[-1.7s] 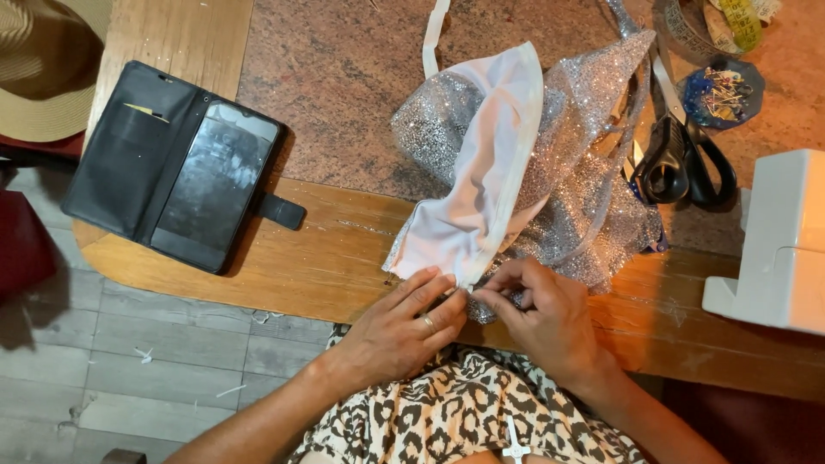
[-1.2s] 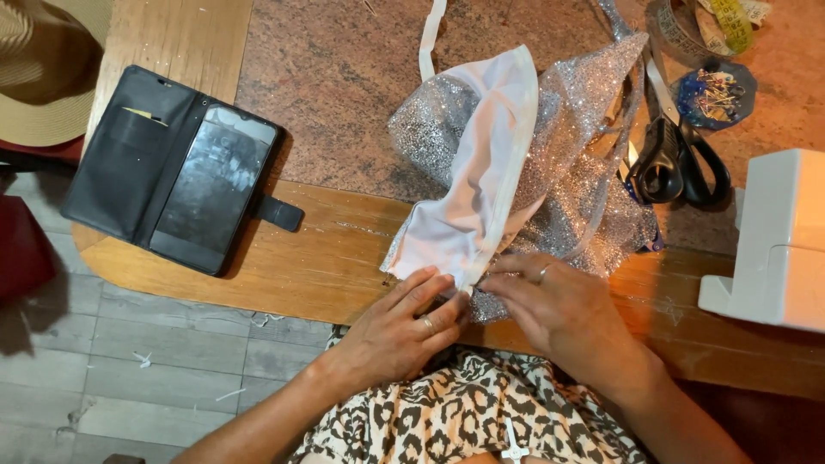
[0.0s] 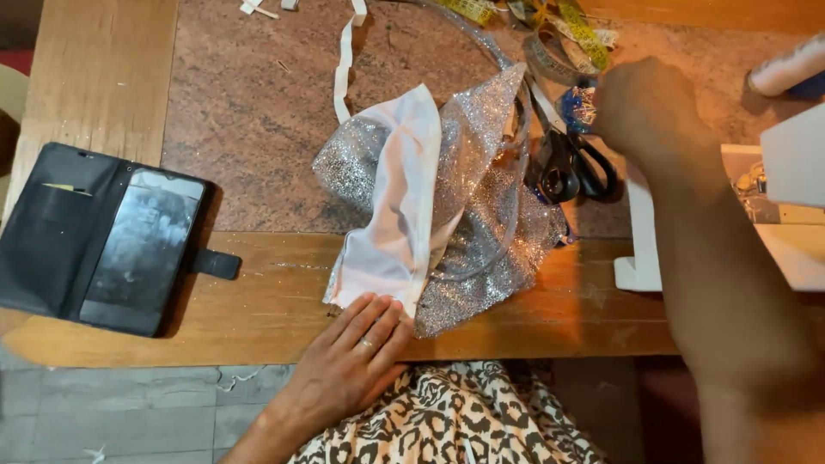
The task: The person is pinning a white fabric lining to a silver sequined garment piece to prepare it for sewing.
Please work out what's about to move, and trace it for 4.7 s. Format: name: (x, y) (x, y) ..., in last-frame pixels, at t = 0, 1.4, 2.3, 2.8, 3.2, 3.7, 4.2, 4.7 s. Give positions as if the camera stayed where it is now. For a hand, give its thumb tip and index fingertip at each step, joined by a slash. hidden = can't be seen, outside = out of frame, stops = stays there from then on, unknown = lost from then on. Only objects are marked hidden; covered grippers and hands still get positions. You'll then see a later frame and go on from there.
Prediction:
left hand: (412, 368)/(410, 320) (413, 376)/(400, 321) (381, 352)/(390, 327) (391, 355)/(393, 325) (396, 357)/(398, 326) (395, 359)/(396, 325) (393, 355)/(392, 325) (402, 362)/(398, 323)
right hand: (628, 113)/(617, 113) (619, 35)/(631, 53) (408, 293)/(390, 288) (414, 302)/(401, 290) (433, 313)/(418, 306) (420, 308)/(398, 294) (401, 300)/(393, 296) (394, 304)/(384, 296)

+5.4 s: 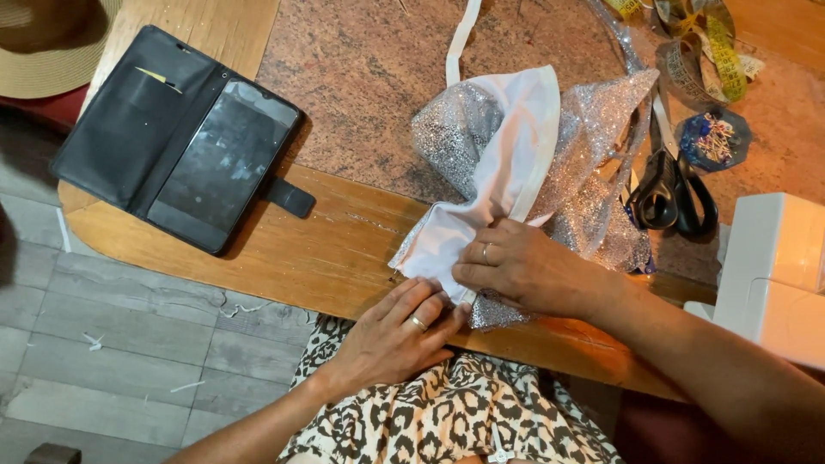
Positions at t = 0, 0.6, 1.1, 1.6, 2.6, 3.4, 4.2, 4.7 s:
silver sequined garment with white lining: (528, 193) (529, 192) (531, 191) (526, 195) (524, 197) (522, 198) (528, 209) (534, 213)
sewing pin: hidden hidden hidden hidden hidden (597, 165) (442, 277) (448, 280)
left hand: (457, 354)/(461, 307) (456, 355)/(462, 307) (456, 356)/(463, 307) (459, 362)/(471, 306) (438, 360)/(438, 283) (439, 344)/(422, 280) (426, 265)/(412, 257) (439, 307)/(417, 291)
right hand: (467, 284)/(455, 274) (469, 284)/(459, 276) (467, 284)/(450, 270) (730, 114)/(739, 138) (737, 134)/(739, 129) (611, 168)/(614, 154) (451, 283)/(455, 274) (459, 279)/(463, 273)

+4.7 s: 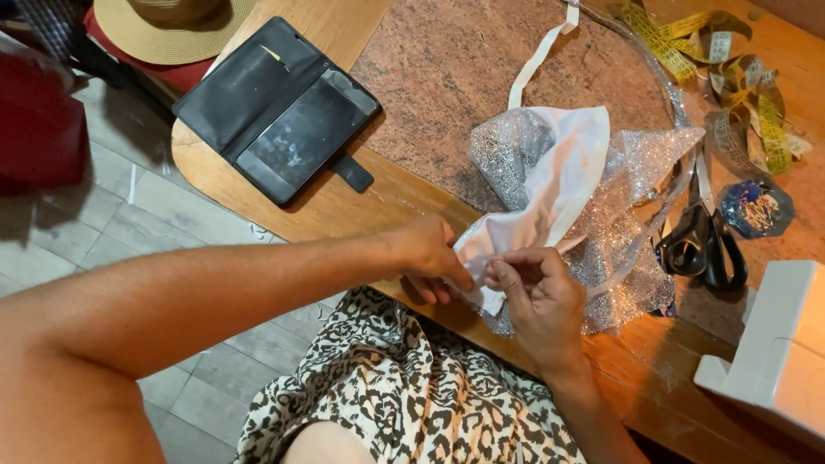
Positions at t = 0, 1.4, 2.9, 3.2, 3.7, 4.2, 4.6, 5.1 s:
left hand: (471, 290)/(453, 273) (468, 266)/(462, 249) (464, 275)/(459, 242) (462, 277)/(460, 248) (463, 284)/(460, 238) (460, 287)/(459, 244) (449, 260)/(445, 243) (442, 229)/(443, 235)
right hand: (497, 263)/(501, 260) (494, 263)/(500, 258) (483, 253)/(484, 251) (488, 250)/(490, 253) (486, 253)/(488, 258) (481, 256)/(484, 261) (626, 231)/(624, 224) (757, 217)/(772, 228)

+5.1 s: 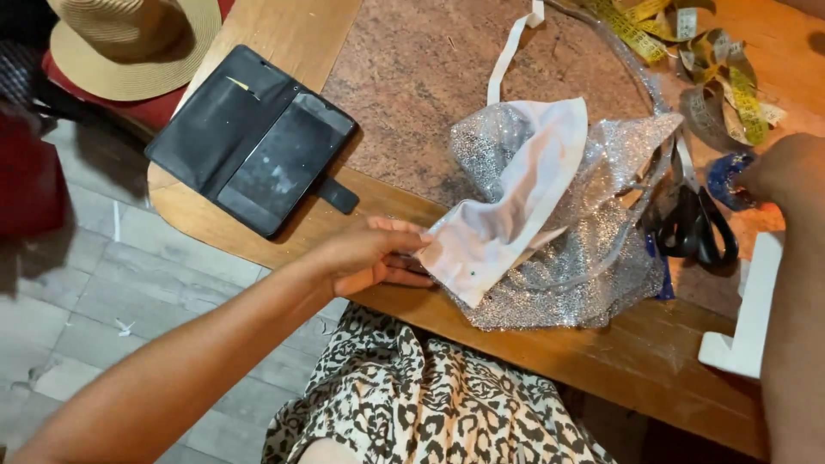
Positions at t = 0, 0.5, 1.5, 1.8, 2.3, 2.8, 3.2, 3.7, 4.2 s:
sewing pin: hidden hidden hidden (768, 124) (456, 262) (434, 257) (435, 255) (432, 261) (437, 264)
left hand: (429, 240)/(431, 246) (418, 252)/(431, 240) (418, 252)/(430, 241) (420, 268)/(428, 245) (429, 280)/(420, 269) (427, 274)/(424, 266) (427, 273)/(427, 266) (426, 273)/(429, 262) (421, 269)/(426, 256)
right hand: (743, 185)/(758, 195) (743, 171)/(755, 176) (793, 151)/(795, 141) (772, 119)/(787, 110) (468, 268)/(468, 260) (450, 247)/(441, 245) (452, 246)/(439, 242) (450, 255)/(439, 250) (447, 270)/(440, 254)

